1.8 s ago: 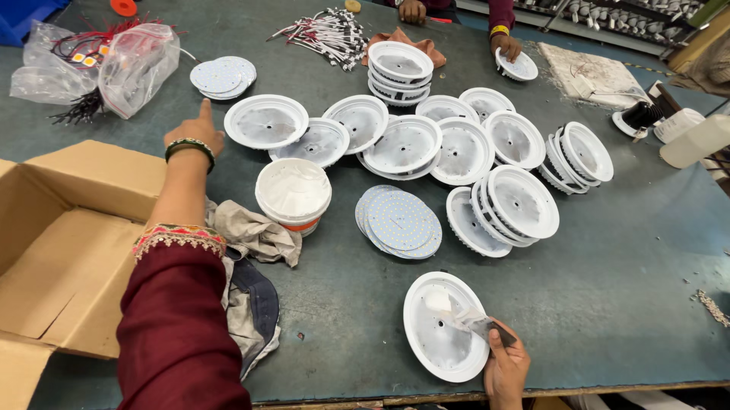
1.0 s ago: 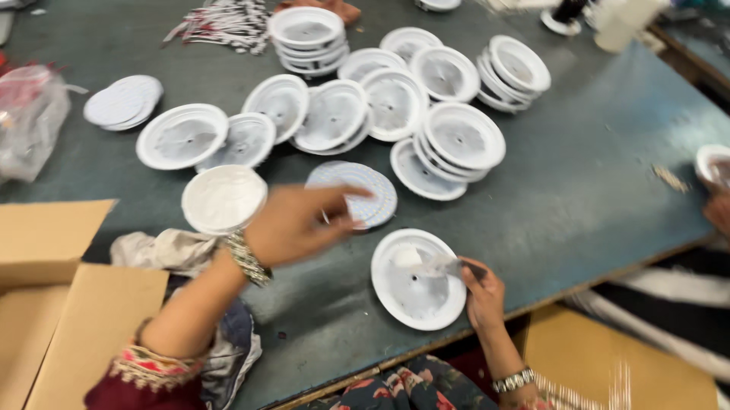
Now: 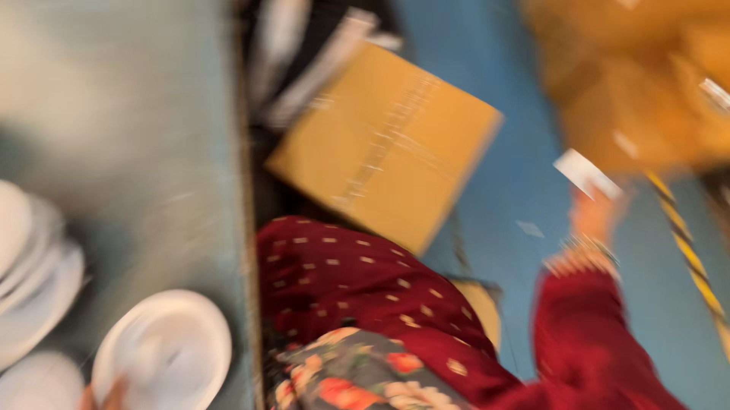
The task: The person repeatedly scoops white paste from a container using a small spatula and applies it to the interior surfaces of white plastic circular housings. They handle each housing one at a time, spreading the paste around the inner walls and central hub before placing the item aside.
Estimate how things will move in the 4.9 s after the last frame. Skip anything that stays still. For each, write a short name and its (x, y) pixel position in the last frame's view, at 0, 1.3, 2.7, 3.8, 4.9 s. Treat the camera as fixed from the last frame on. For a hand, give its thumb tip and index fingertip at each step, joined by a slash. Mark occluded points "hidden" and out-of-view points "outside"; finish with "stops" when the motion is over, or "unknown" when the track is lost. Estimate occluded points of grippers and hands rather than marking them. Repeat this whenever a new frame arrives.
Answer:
small metal spatula: (589, 175) outside (183, 240) outside outside
white round plastic housing: (164, 355) outside (107, 399) outside (113, 388)
left hand: (152, 356)/(128, 359) outside outside outside outside/(39, 399)
right hand: (551, 167)/(584, 161) outside (185, 240)/(175, 239) (54, 409)/outside outside

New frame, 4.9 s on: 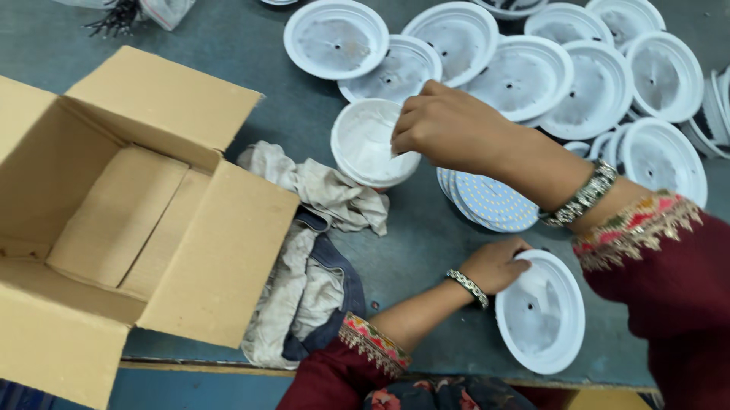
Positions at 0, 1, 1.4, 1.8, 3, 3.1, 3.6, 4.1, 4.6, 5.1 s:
small metal spatula: (394, 151) (399, 135) (428, 123) (457, 118) (557, 313) (557, 324) (555, 302) (565, 294) (597, 312) (589, 312)
white round plastic housing: (538, 311) (541, 312) (540, 315) (542, 318) (543, 298) (543, 299) (542, 299) (543, 299) (555, 284) (550, 321)
left hand: (528, 263)/(529, 253) (532, 264)/(532, 255) (535, 262)/(535, 252) (535, 261)/(536, 249) (519, 253)/(524, 245) (519, 253)/(524, 245) (519, 254)/(522, 246) (520, 254)/(523, 246) (514, 249)/(511, 236) (536, 271)/(525, 252)
right hand: (419, 145)/(397, 151) (422, 133)/(414, 138) (446, 131)/(436, 116) (471, 125)/(468, 111) (562, 341)/(551, 317) (572, 349)/(559, 325) (577, 324)/(558, 306) (581, 312)/(570, 297) (611, 331)/(609, 316) (599, 322)/(596, 307)

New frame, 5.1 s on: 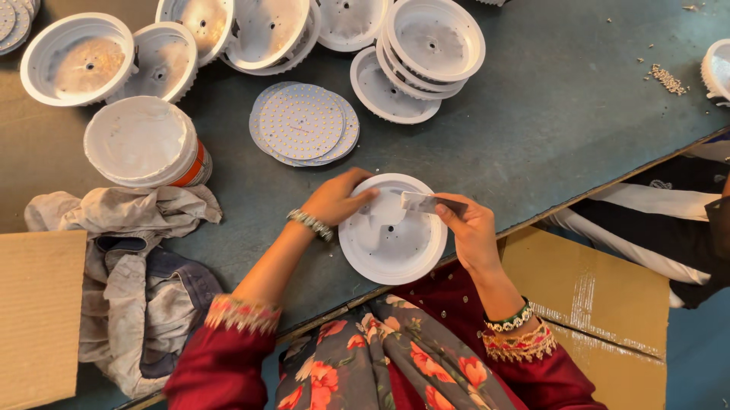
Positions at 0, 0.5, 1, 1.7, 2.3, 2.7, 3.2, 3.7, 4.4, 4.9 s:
small metal spatula: (429, 204) (399, 204) (402, 213) (419, 202) (412, 191) (412, 183) (409, 213) (401, 217) (441, 208) (431, 206)
white round plastic housing: (392, 229) (383, 220) (380, 215) (393, 202) (394, 198) (395, 199) (396, 199) (398, 199) (396, 203) (374, 216)
left hand: (373, 191)/(365, 179) (360, 187)/(367, 177) (358, 182)/(364, 174) (340, 208)/(331, 196) (363, 170)/(361, 161) (366, 173)/(362, 163) (366, 172)/(363, 163) (367, 171)/(363, 162) (360, 179)/(352, 168) (350, 138)/(309, 75)
right hand: (438, 209)/(433, 196) (413, 219)/(399, 209) (416, 233)/(400, 218) (439, 209)/(427, 196) (428, 203)/(413, 196) (432, 197)/(416, 186) (435, 223)/(413, 212) (420, 228)/(404, 217) (449, 215)/(446, 202) (440, 210)/(436, 199)

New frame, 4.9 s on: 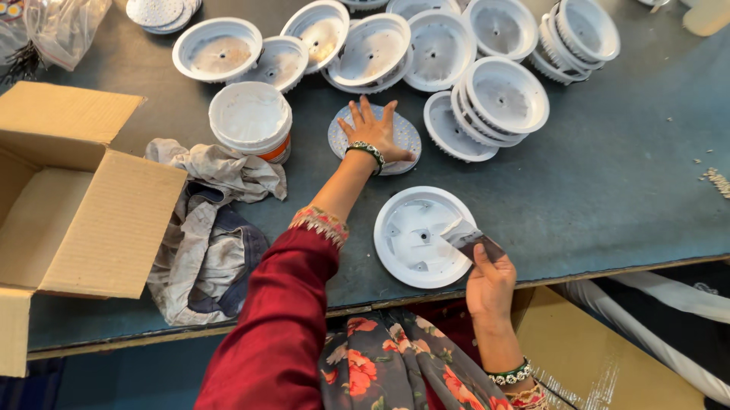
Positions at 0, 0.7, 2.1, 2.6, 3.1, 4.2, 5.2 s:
small metal spatula: (471, 240) (460, 239) (264, 110) (262, 113) (253, 57) (396, 150) (409, 183)
round LED circuit board: (374, 137) (371, 114) (326, 170) (325, 170) (330, 170) (369, 180) (381, 198)
round LED circuit board: hidden (370, 170) (335, 149) stops
left hand: (413, 162)/(393, 102) (396, 131)/(366, 93) (284, 143)/(362, 142) (284, 141)/(359, 142) (286, 140)/(360, 139) (341, 190)/(379, 131) (389, 263)/(379, 155)
right hand: (479, 246)/(477, 236) (473, 245)/(470, 235) (274, 102)/(262, 110) (273, 100)/(273, 102) (261, 61)/(249, 54) (409, 167)/(406, 151) (415, 191)/(414, 175)

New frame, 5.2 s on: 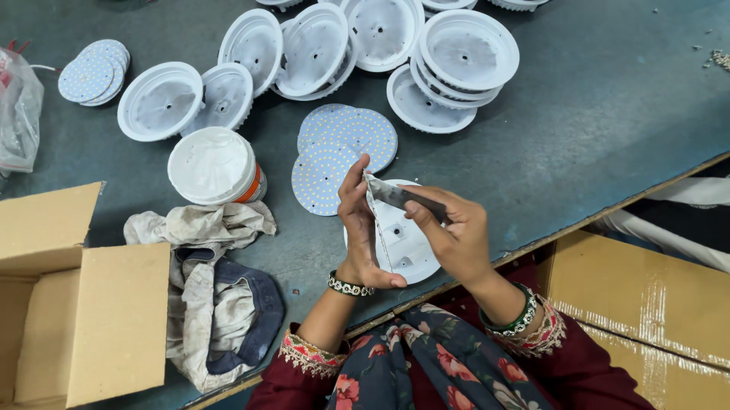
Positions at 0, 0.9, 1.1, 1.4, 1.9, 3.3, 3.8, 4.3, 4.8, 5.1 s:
small metal spatula: (401, 198) (391, 224) (387, 230) (380, 236) (391, 254) (427, 210) (411, 230) (440, 201) (395, 188) (384, 209)
round LED circuit board: (378, 222) (381, 227) (376, 223) (374, 220) (374, 221) (384, 219) (376, 212) (381, 197) (368, 198) (361, 199)
left hand: (407, 286)/(362, 182) (379, 270)/(358, 171) (371, 258)/(352, 168) (367, 225)/(351, 174) (311, 230)/(372, 176) (338, 214)/(377, 158) (333, 206)/(363, 156) (326, 184)/(373, 144) (325, 189)/(371, 145) (322, 195)/(350, 148)
right hand: (410, 206)/(405, 188) (407, 240)/(397, 223) (404, 247)/(394, 229) (404, 254)/(392, 237) (419, 269)/(401, 261) (457, 225)/(442, 213) (440, 241)/(419, 230) (456, 210)/(448, 196) (413, 197)/(404, 187) (407, 220)/(392, 208)

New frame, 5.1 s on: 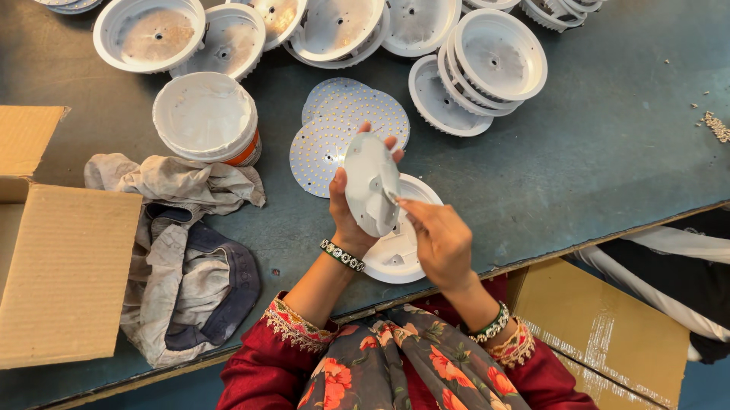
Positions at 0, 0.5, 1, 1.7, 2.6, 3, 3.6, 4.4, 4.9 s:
small metal spatula: (395, 199) (402, 168) (388, 219) (386, 237) (378, 191) (390, 230) (405, 221) (504, 238) (491, 263)
round LED circuit board: (372, 184) (372, 185) (372, 180) (375, 189) (381, 193) (379, 190) (375, 191) (417, 214) hidden
left hand: (334, 172)/(367, 127) (326, 169)/(372, 126) (330, 165)/(369, 127) (338, 175)/(370, 134) (340, 177)/(376, 135) (337, 172)/(370, 135) (328, 175)/(368, 135) (434, 249)/(440, 190) unknown
right hand: (415, 215)/(405, 200) (433, 182)/(416, 167) (413, 234)/(401, 221) (411, 248)/(401, 233) (409, 208)/(394, 196) (419, 235)/(403, 227) (431, 235)/(420, 223) (520, 249)/(520, 238) (502, 271)/(496, 263)

